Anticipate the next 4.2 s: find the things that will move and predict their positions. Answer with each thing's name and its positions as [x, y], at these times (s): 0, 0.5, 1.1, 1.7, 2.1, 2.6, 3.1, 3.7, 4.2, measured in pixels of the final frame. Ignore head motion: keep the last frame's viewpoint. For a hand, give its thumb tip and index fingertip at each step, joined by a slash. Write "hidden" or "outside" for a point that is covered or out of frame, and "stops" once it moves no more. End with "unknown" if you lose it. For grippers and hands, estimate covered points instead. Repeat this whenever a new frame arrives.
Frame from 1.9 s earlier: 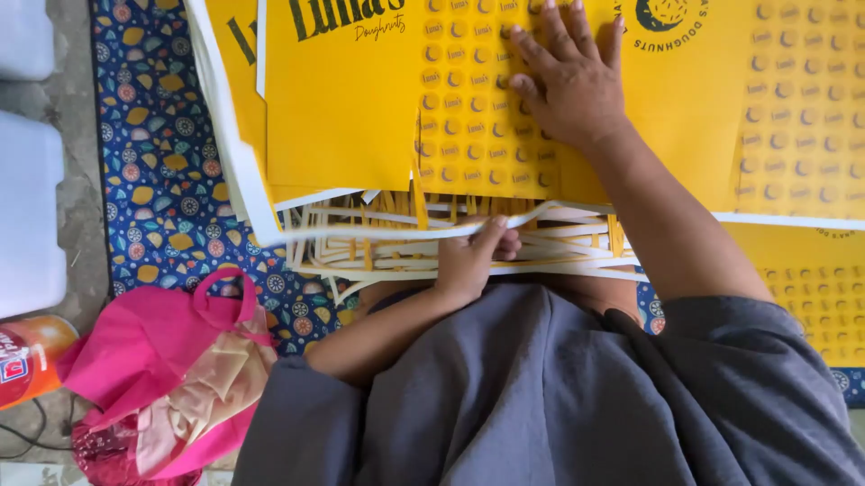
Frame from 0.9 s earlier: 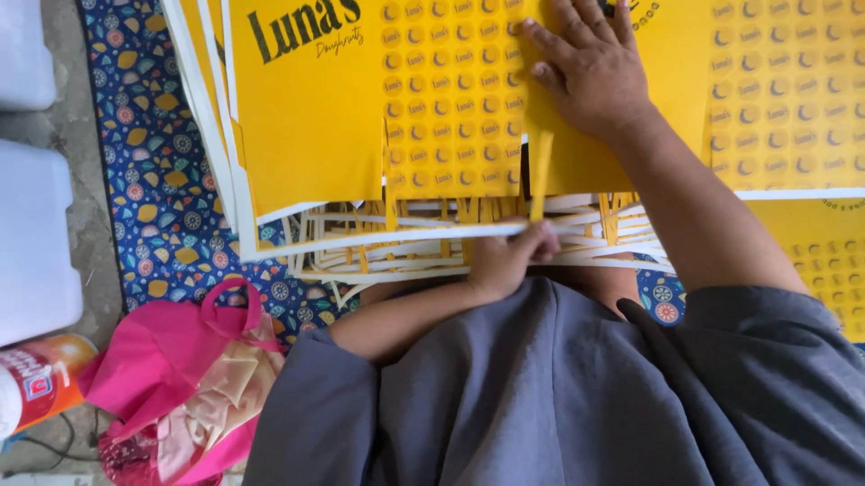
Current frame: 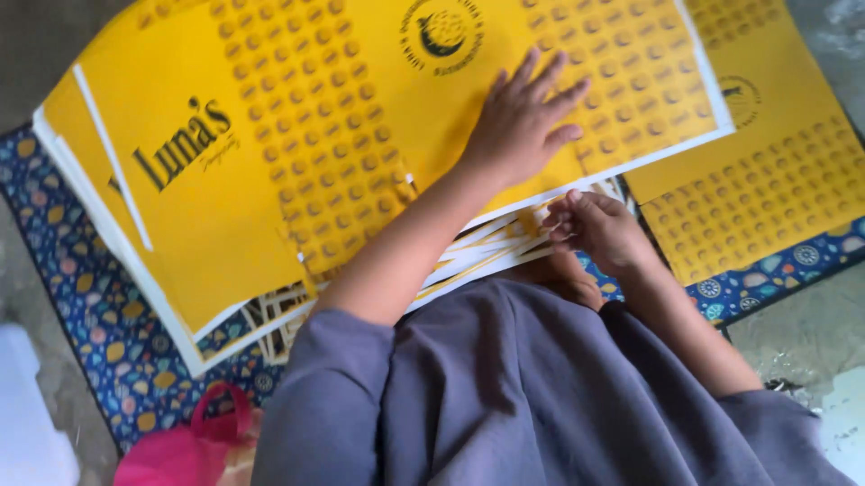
yellow printed doughnut box sheet: [385, 81] [384, 79] [367, 75] [360, 75] [358, 69] [361, 58] [365, 81] stops
white paper trim strip: [520, 205] [523, 218] [570, 218] [578, 209] [591, 198] [603, 209] [607, 225] [641, 146] [633, 129]
left hand: [580, 126]/[587, 81] [572, 112]/[578, 70] [535, 113]/[565, 82] [600, 60]/[587, 3] [603, 60]/[594, 3] [600, 72]/[596, 13] [602, 38]/outside [595, 46]/outside [600, 52]/outside
right hand: [578, 194]/[557, 206] [588, 190]/[578, 201] [654, 186]/[636, 197] [638, 184]/[627, 195] [674, 181]/[652, 176] [669, 179]/[658, 180] [664, 129]/[655, 132] [661, 134]/[650, 131] [648, 83]/[644, 84]

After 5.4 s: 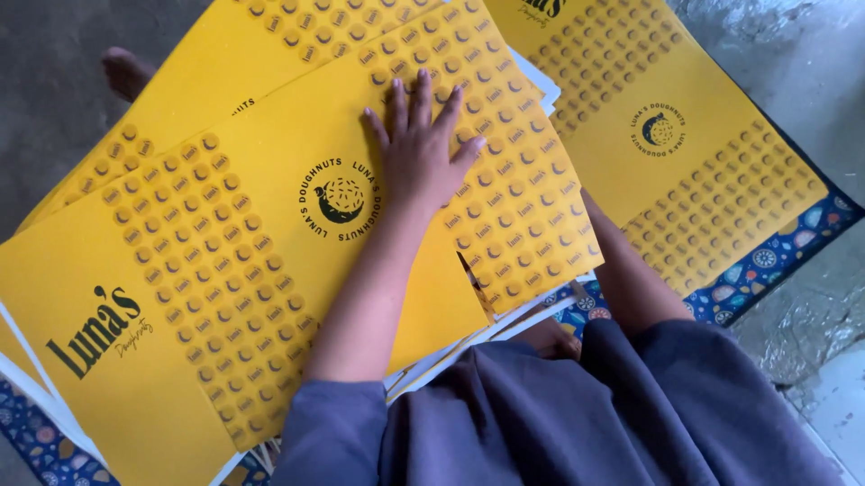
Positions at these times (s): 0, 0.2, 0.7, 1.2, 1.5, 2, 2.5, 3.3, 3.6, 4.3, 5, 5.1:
yellow printed doughnut box sheet: [291, 229] [295, 235] [324, 221] [555, 99] [663, 111] [659, 119] [642, 120] [587, 247] stops
left hand: [480, 136]/[458, 88] [456, 247]/[430, 201] [432, 361]/[439, 308] [590, 206]/[584, 213] [627, 205]/[635, 198] [608, 244]/[636, 229] [605, 253]/[628, 235] [296, 436]/[216, 401] [276, 474]/[196, 447] outside outside outside
right hand: [560, 193]/[556, 187] [585, 175]/[579, 191] [583, 218]/[580, 209] [696, 264]/[701, 275] [716, 292]/[717, 300] [699, 275]/[706, 294] [697, 272]/[735, 274] [432, 270]/[417, 258] [362, 325]/[338, 309] [363, 358]/[329, 321] [345, 447]/[330, 450] [339, 449]/[325, 449]

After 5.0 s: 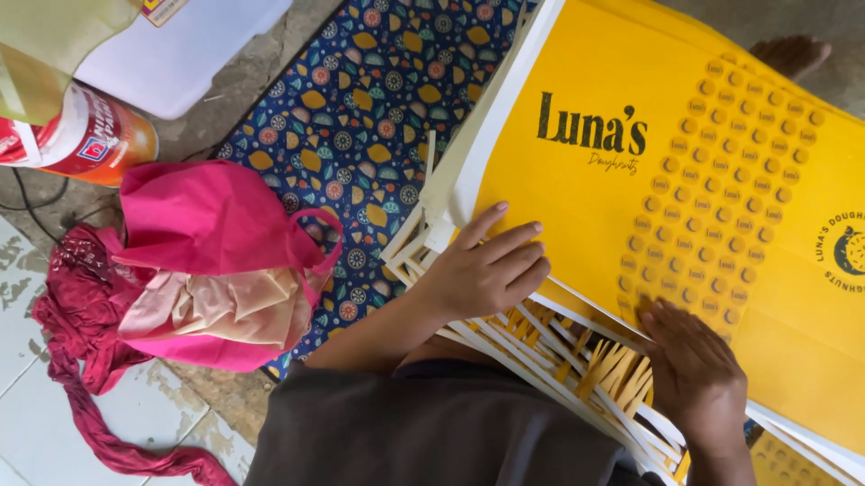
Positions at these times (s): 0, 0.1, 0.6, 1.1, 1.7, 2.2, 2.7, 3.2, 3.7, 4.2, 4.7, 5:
yellow printed doughnut box sheet: [791, 223] [791, 223] [806, 216] [797, 216] [818, 217] [784, 227] [767, 173] [818, 201] [772, 186] [755, 195] stops
left hand: [541, 257]/[539, 258] [544, 260]/[552, 254] [456, 194]/[460, 156] [484, 216]/[466, 176] [487, 193]/[484, 173] [492, 179]/[493, 174] [484, 214]/[487, 197] [583, 314]/[577, 303] [583, 309]/[582, 298] [564, 259]/[561, 271] [562, 257]/[564, 260] [555, 245]/[555, 254]
right hand: [652, 336]/[645, 323] [652, 332]/[649, 319] [630, 334]/[641, 320] [587, 326]/[630, 281] [719, 307]/[709, 294] [645, 374]/[661, 360] [688, 308]/[726, 263] [663, 250]/[713, 208] [668, 235]/[709, 191] [712, 266]/[749, 223] [670, 243]/[700, 198] [670, 253]/[699, 208]

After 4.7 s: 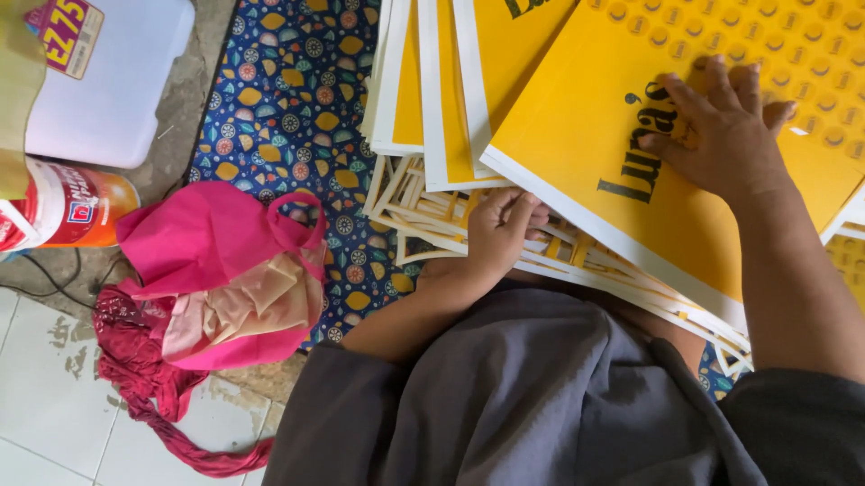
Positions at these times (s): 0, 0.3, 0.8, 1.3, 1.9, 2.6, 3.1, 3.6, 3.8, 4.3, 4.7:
yellow printed doughnut box sheet: [737, 61] [740, 64] [716, 72] [732, 97] [747, 90] [800, 76] [761, 92] [701, 79] [684, 81] [692, 84] [702, 91]
white paper trim strip: hidden hidden hidden hidden hidden hidden hidden [517, 251] [506, 253] [499, 244] [472, 229]
left hand: [532, 199]/[537, 201] [520, 188]/[527, 197] [544, 207]/[545, 209] [550, 204]/[551, 208] [559, 200]/[558, 208] [571, 234]/[563, 239] [531, 219]/[528, 225] [505, 225]/[507, 229] [493, 229]/[497, 231] [492, 235]/[494, 237] [465, 225]/[466, 224]
right hand: [651, 143]/[669, 83] [655, 154]/[672, 95] [623, 112]/[657, 66] [658, 127]/[672, 80] [649, 126]/[669, 80] [648, 125]/[682, 69] [644, 132]/[673, 82] [626, 147]/[667, 91] [607, 154]/[634, 93] [602, 146]/[622, 94] [627, 127]/[656, 81]

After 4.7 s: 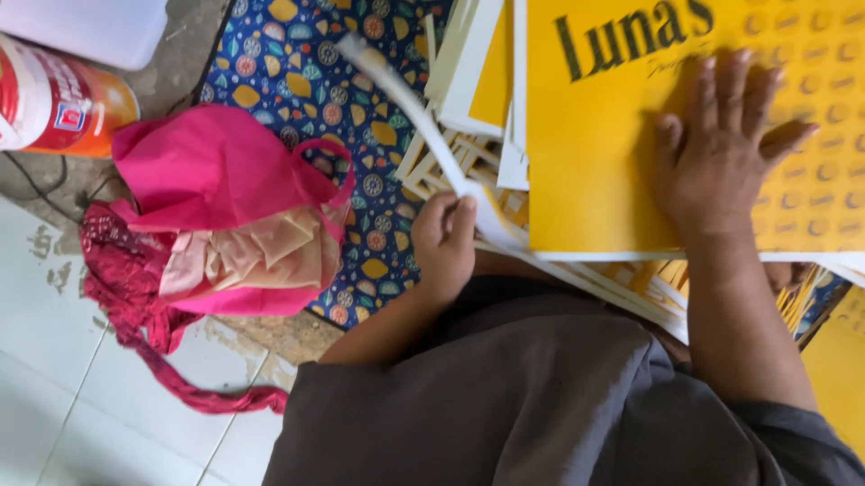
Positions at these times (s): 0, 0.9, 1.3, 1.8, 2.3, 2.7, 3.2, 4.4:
yellow printed doughnut box sheet: [764, 74] [769, 103] [754, 107] [772, 125] [777, 132] [769, 126] [774, 133] [750, 138]
white paper trim strip: [480, 209] [497, 217] [489, 210] [546, 199] [604, 211] [629, 214] [648, 240] [652, 267]
left hand: [472, 204]/[473, 203] [502, 221]/[483, 185] [504, 217]/[494, 199] [566, 257]/[574, 240] [623, 138]/[641, 115] [626, 134]/[649, 105] [575, 134]/[599, 112] [614, 177]/[617, 159]
right hand: [667, 110]/[709, 58] [583, 141]/[616, 67] [597, 126]/[617, 74] [611, 129]/[633, 76] [590, 223]/[596, 210] [599, 213]/[593, 209] [632, 242]/[639, 234] [685, 176]/[711, 114]

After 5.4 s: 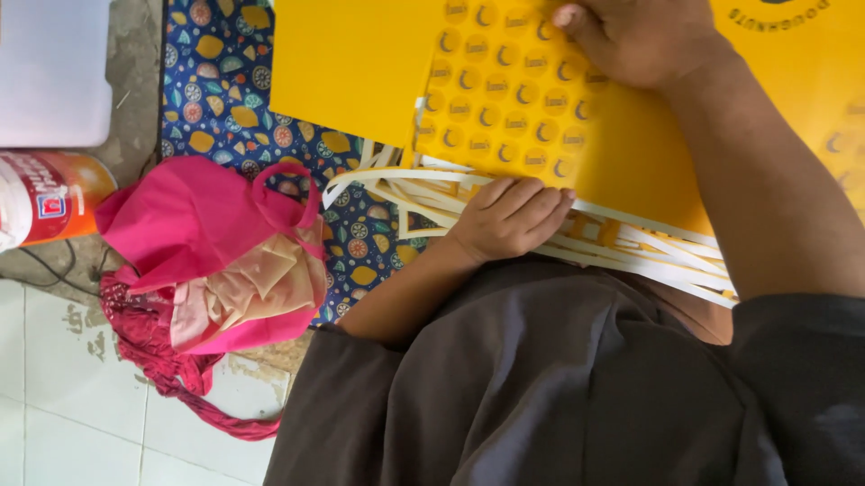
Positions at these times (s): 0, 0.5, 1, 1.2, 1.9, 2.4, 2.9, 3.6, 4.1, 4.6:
yellow printed doughnut box sheet: [608, 61] [606, 45] [604, 29] [600, 10] outside outside outside outside outside outside
white paper trim strip: [541, 193] [542, 215] [634, 193] [654, 189] [707, 191] [718, 198] [757, 178] [772, 194] [770, 227] [807, 262]
left hand: [561, 194]/[566, 189] [554, 214]/[557, 209] [673, 229]/[693, 216] [693, 216]/[715, 204] [770, 210]/[758, 200] [761, 204]/[768, 199] [766, 182]/[789, 171] outside outside outside

